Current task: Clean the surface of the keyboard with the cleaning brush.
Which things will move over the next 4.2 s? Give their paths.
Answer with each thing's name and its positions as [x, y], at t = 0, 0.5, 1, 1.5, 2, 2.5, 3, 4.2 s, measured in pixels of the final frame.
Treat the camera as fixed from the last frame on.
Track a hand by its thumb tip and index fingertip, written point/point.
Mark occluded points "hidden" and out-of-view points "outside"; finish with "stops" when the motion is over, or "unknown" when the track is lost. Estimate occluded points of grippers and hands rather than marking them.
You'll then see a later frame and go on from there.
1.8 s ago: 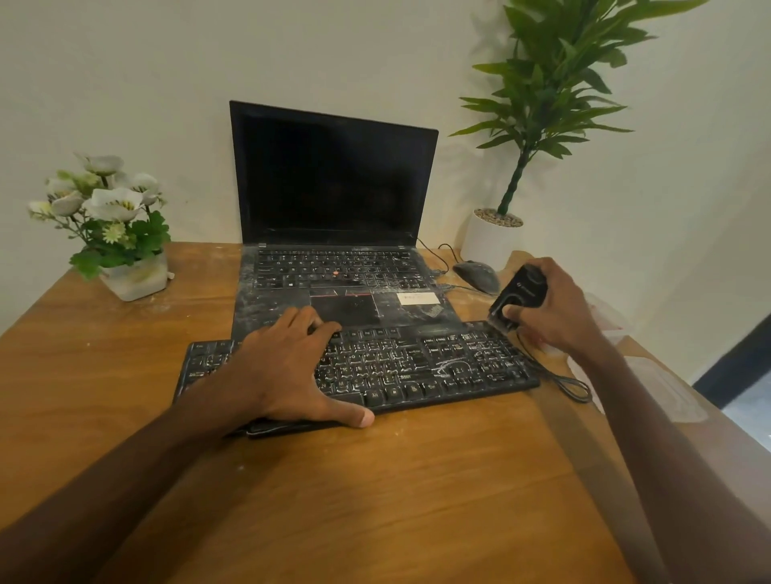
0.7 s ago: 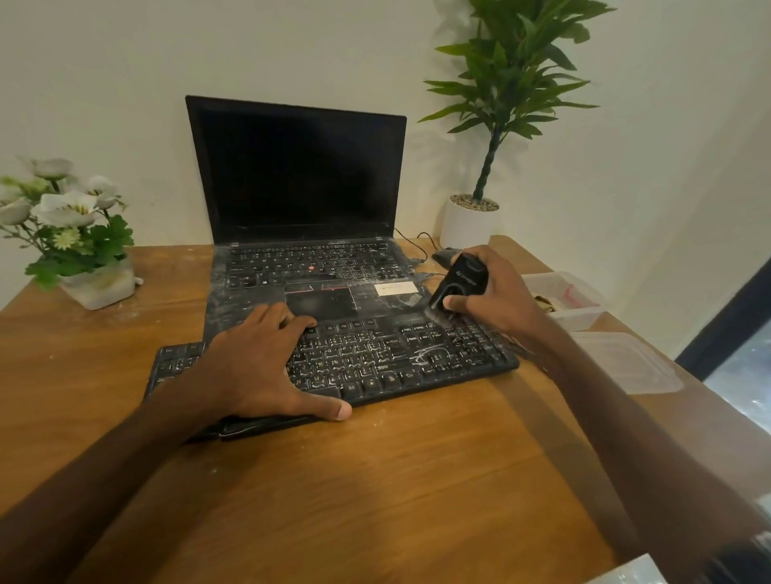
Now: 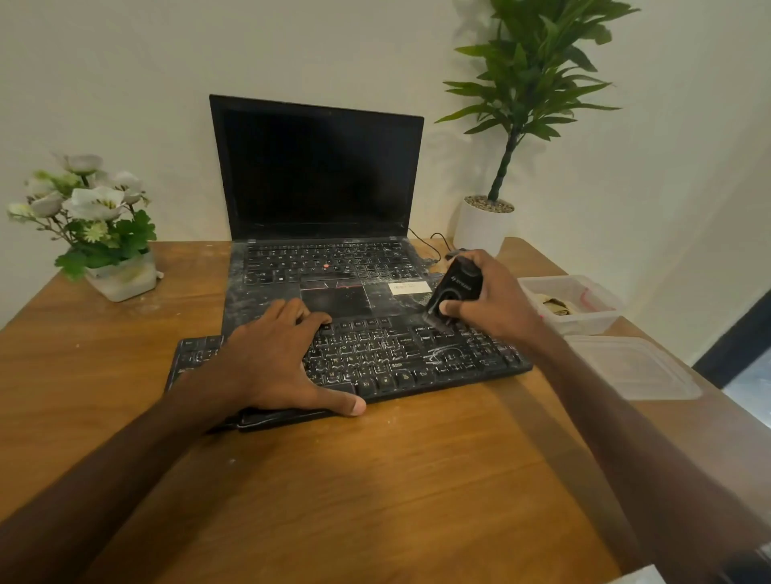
black cleaning brush: [455, 289] [466, 287] [443, 291] [451, 285] [453, 285] [428, 296] [433, 294] [430, 289]
right hand: [446, 312]/[457, 263] [452, 307]/[466, 260] [431, 313]/[443, 269] [443, 311]/[445, 261] [446, 311]/[445, 265] [417, 318]/[423, 269] [421, 312]/[435, 267] [419, 307]/[432, 260]

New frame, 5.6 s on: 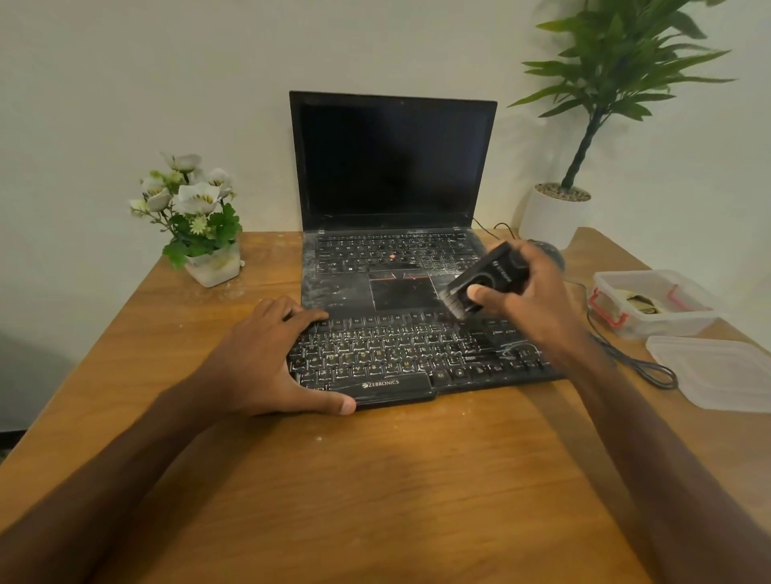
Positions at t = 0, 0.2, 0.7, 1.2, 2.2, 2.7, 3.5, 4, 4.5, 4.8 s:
black cleaning brush: [485, 279] [472, 295] [478, 290] [436, 299] [457, 298] [455, 296] [487, 286] [463, 301] [424, 299] [379, 303]
right hand: [473, 292]/[493, 249] [457, 319]/[467, 268] [461, 306]/[477, 257] [421, 323]/[430, 273] [441, 320]/[454, 267] [438, 312]/[453, 261] [468, 303]/[492, 254] [446, 323]/[461, 272] [410, 324]/[415, 272] [368, 328]/[368, 278]

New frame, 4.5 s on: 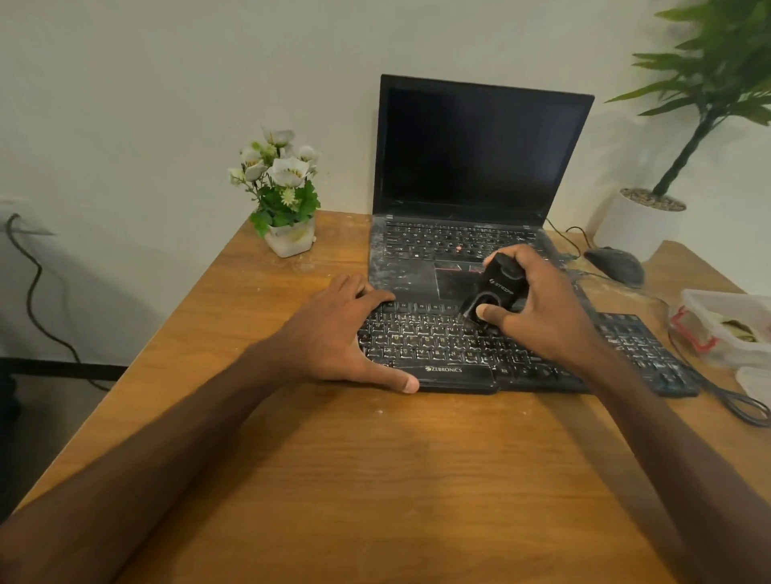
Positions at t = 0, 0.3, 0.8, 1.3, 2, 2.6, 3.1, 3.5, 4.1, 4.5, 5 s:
black cleaning brush: [495, 289] [449, 288] [485, 286] [425, 286] [413, 290] [424, 281] [397, 276] [396, 287] [411, 287] [362, 287] [381, 279]
left hand: [413, 384]/[396, 294] [413, 384]/[395, 293] [361, 388]/[374, 290] [367, 388]/[373, 290] [366, 387]/[371, 292] [362, 386]/[369, 292] [362, 384]/[367, 293] [363, 382]/[368, 294] [328, 385]/[350, 279] [339, 383]/[351, 271] [334, 383]/[343, 274]
right hand: [477, 313]/[489, 261] [435, 311]/[442, 261] [471, 312]/[477, 261] [410, 312]/[416, 261] [402, 317]/[398, 265] [412, 309]/[414, 254] [384, 293]/[398, 246] [390, 314]/[383, 261] [406, 309]/[402, 257] [352, 313]/[347, 259] [374, 302]/[366, 250]

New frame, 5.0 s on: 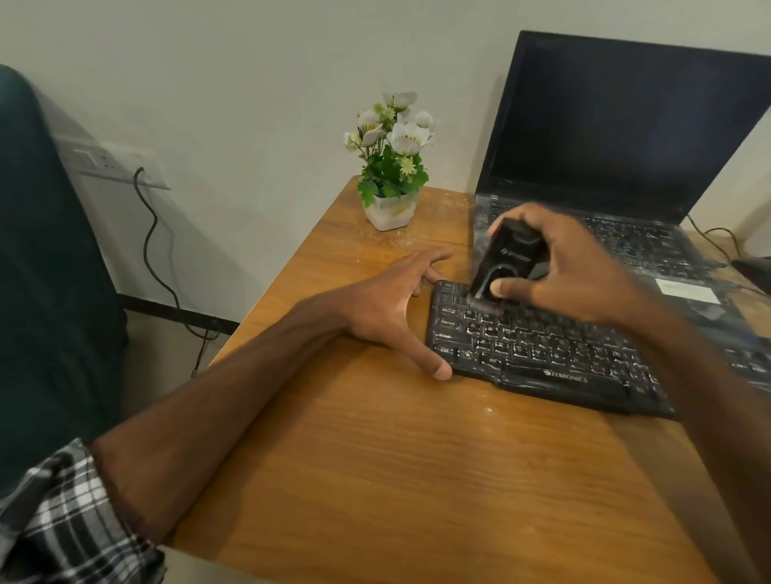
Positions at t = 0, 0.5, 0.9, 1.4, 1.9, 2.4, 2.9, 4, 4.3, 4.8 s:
black cleaning brush: [506, 263] [483, 255] [464, 267] [471, 275] [467, 268] [483, 253] [522, 281] [527, 268] [561, 287] [560, 281]
left hand: [438, 367]/[453, 252] [442, 368]/[457, 257] [442, 366]/[458, 280] [446, 365]/[461, 278] [444, 363]/[456, 280] [443, 364]/[457, 279] [442, 363]/[463, 279] stops
right hand: [494, 288]/[492, 229] [465, 277]/[477, 217] [451, 288]/[459, 231] [470, 294]/[454, 244] [460, 294]/[450, 240] [477, 281]/[465, 226] [514, 306]/[499, 250] [524, 296]/[503, 236] [551, 315]/[537, 257] [554, 309]/[535, 251]

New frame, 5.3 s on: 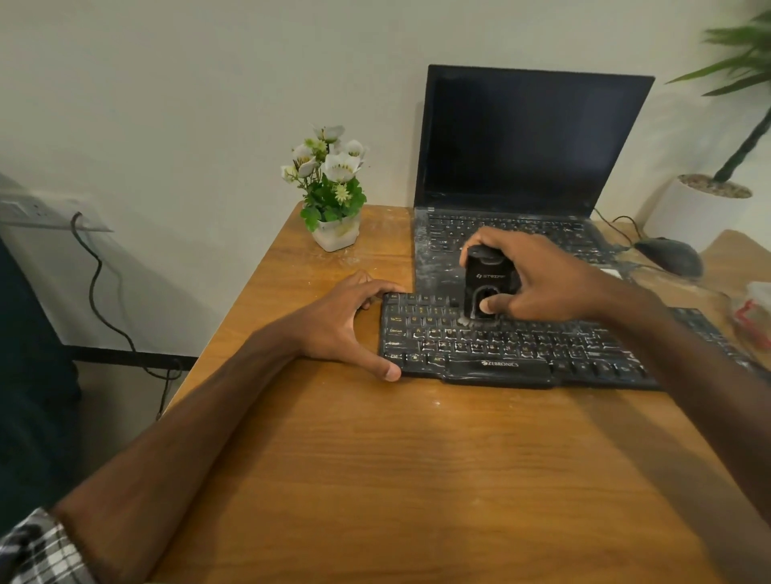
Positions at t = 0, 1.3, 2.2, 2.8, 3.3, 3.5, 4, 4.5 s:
black cleaning brush: [487, 283] [546, 293] [552, 292] [604, 291] [592, 291] [611, 293] [588, 291] [642, 287]
left hand: [393, 373]/[405, 291] [506, 387]/[502, 288] stops
right hand: [484, 309]/[464, 261] [541, 317]/[521, 266] [549, 315]/[528, 265] [601, 314]/[581, 266] [590, 312]/[569, 265] [614, 316]/[591, 267] [590, 312]/[569, 266] [639, 309]/[617, 260]

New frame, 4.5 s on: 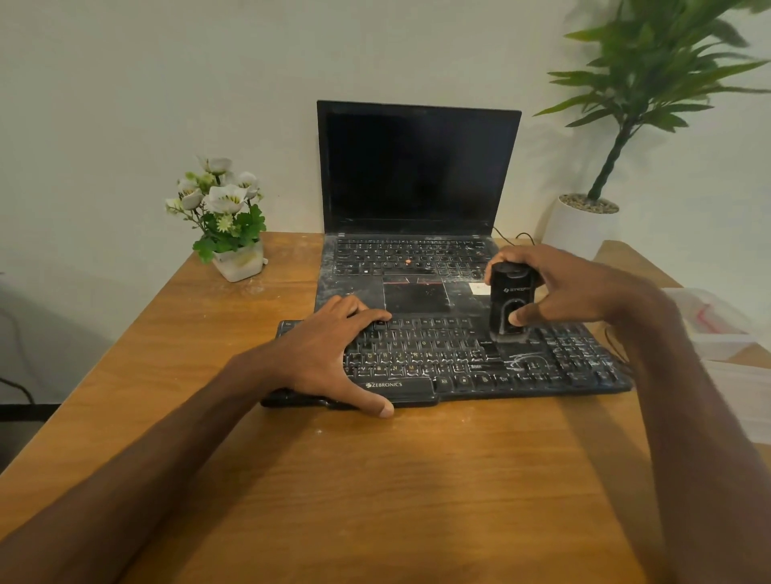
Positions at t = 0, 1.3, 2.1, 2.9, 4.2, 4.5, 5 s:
black cleaning brush: [512, 300] [515, 310] [528, 310] [562, 308] [553, 307] [597, 306] [595, 300]
left hand: [387, 408]/[394, 310] [491, 396]/[469, 304] stops
right hand: [511, 321]/[490, 276] [511, 334]/[499, 281] [524, 333]/[512, 283] [553, 332]/[545, 286] [548, 331]/[540, 286] [589, 332]/[583, 286] [589, 324]/[587, 279]

